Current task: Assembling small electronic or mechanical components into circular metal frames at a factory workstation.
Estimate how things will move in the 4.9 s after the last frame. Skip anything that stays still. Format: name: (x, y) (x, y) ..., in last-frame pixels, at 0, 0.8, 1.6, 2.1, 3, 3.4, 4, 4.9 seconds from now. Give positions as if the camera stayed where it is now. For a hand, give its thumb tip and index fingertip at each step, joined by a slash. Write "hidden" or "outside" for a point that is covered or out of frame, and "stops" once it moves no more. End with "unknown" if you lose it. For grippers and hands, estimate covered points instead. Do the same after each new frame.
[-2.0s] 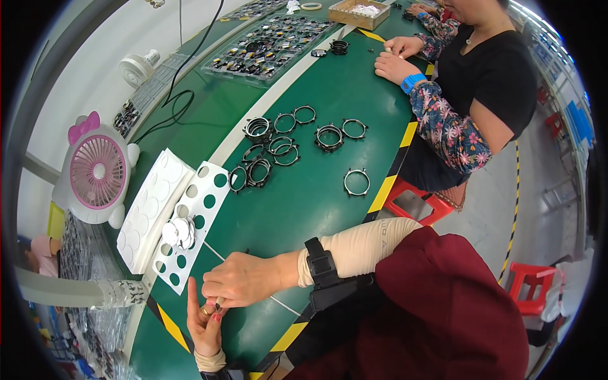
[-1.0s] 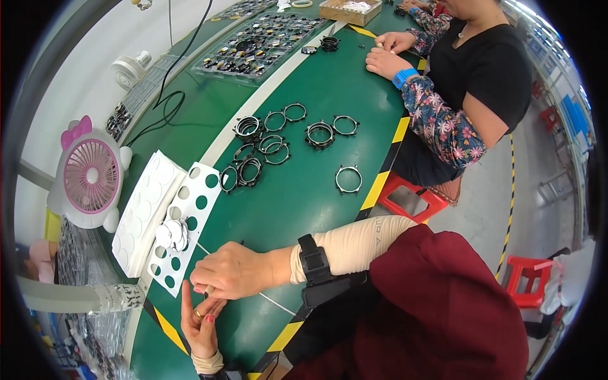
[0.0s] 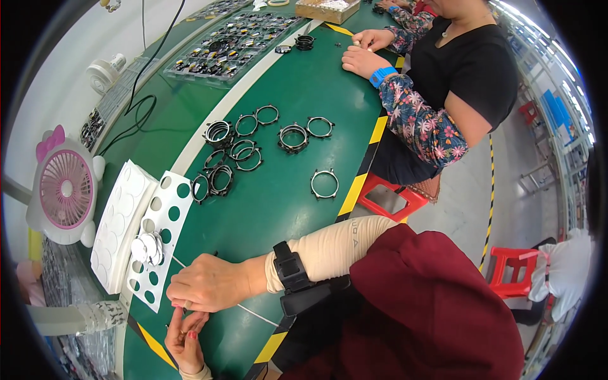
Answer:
cream-handled pen-like tool: (186, 304) (185, 314) (137, 302) (135, 301) (152, 343) (159, 340) (182, 302) (180, 285)
round metal watch case frame: hidden hidden (204, 312) (204, 312) (204, 312) (204, 312) (201, 306) (173, 322)
left hand: (191, 330)/(174, 301) (187, 341)/(171, 311) (167, 375)/(151, 354) outside/(158, 360) (153, 378)/(136, 365) (154, 361)/(130, 351) (194, 323)/(192, 316) (170, 330)/(173, 328)
right hand: (180, 304)/(185, 295) (178, 315)/(182, 305) (134, 302)/(128, 301) (136, 305)/(131, 303) (150, 343)/(144, 342) (155, 342)/(152, 340) (183, 302)/(185, 293) (186, 286)/(186, 279)

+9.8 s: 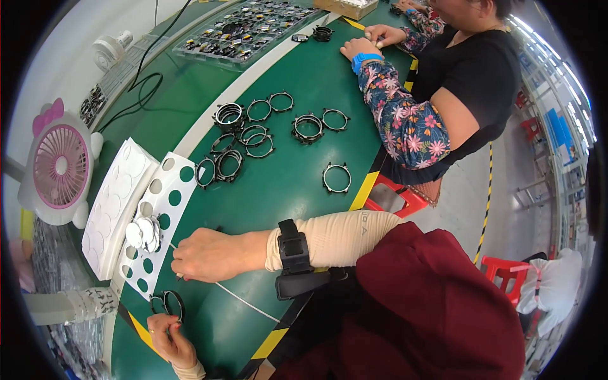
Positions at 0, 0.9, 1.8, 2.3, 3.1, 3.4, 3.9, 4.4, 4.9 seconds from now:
cream-handled pen-like tool: (180, 275) (183, 282) outside outside (180, 287) (182, 285) (181, 288) (180, 280) (165, 312)
round metal watch case frame: (173, 306) (201, 303) (207, 309) (202, 304) (202, 304) (202, 304) (202, 304) (202, 304) (205, 296)
left hand: (172, 323)/(173, 319) (199, 329)/(201, 326) (183, 371)/(180, 367) (181, 377)/(157, 366) (207, 335)/(176, 309) (210, 332)/(180, 305) (212, 336)/(180, 308) (220, 331)/(182, 301) (199, 331)/(156, 303)

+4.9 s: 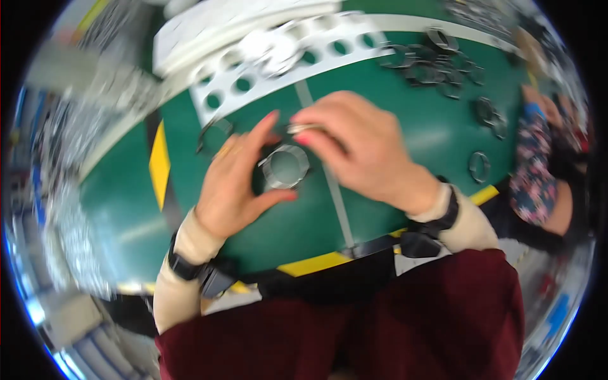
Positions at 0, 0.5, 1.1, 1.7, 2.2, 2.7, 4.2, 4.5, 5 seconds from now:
cream-handled pen-like tool: (304, 127) (219, 189) (294, 142) (262, 164) (236, 183) hidden (288, 171) (287, 173) (282, 180)
round metal watch case frame: (285, 166) (261, 187) (268, 182) (280, 179) (267, 185) (265, 191) (267, 186) (266, 187) (268, 193)
left hand: (290, 197)/(276, 113) (234, 224)/(198, 157) (303, 202)/(272, 114) (330, 199)/(304, 107) (246, 212)/(209, 133) (232, 220)/(192, 144) (231, 222)/(196, 147) (230, 222)/(196, 147) (230, 226)/(197, 152)
right hand: (308, 132)/(304, 121) (227, 194)/(216, 186) (320, 142)/(317, 131) (351, 147)/(360, 141) (241, 188)/(234, 180) (224, 192)/(217, 187) (226, 194)/(220, 189) (225, 193)/(217, 187) (222, 201)/(217, 197)

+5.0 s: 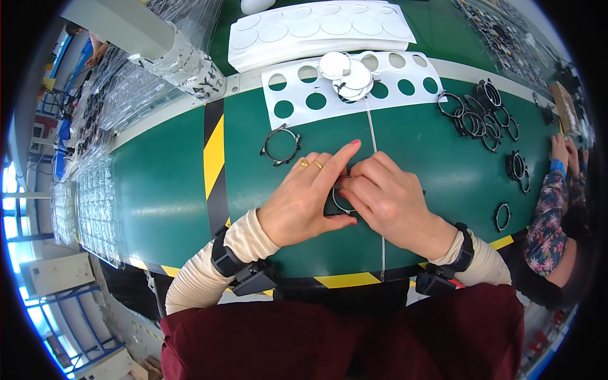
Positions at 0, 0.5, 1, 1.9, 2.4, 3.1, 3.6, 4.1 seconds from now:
cream-handled pen-like tool: (424, 192) (424, 193) (424, 194) (425, 182) (438, 179) (421, 192) (423, 187) (423, 194)
left hand: (343, 217)/(356, 141) (347, 214)/(360, 140) (348, 216)/(361, 142) (349, 220)/(360, 143) (341, 225)/(372, 154) (341, 215)/(359, 140) stops
right hand: (350, 193)/(353, 188) (356, 188)/(356, 181) (357, 193)/(357, 188) (356, 196)/(355, 194) (363, 198)/(366, 192) (350, 191)/(348, 183) (353, 193)/(353, 190) (353, 197)/(352, 194)

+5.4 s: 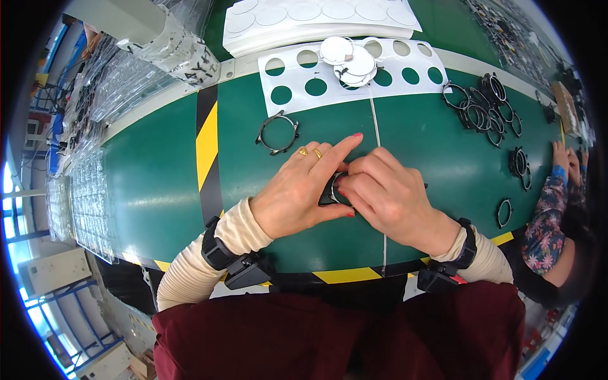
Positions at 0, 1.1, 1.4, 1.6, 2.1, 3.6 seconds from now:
cream-handled pen-like tool: (426, 186) (422, 183) (421, 180) (422, 181) (421, 179) (399, 124)
right hand: (352, 192)/(349, 188) (348, 190)/(347, 185) (349, 190)/(347, 187) (351, 190)/(350, 186) (350, 192)/(349, 189) (400, 130)/(403, 119)

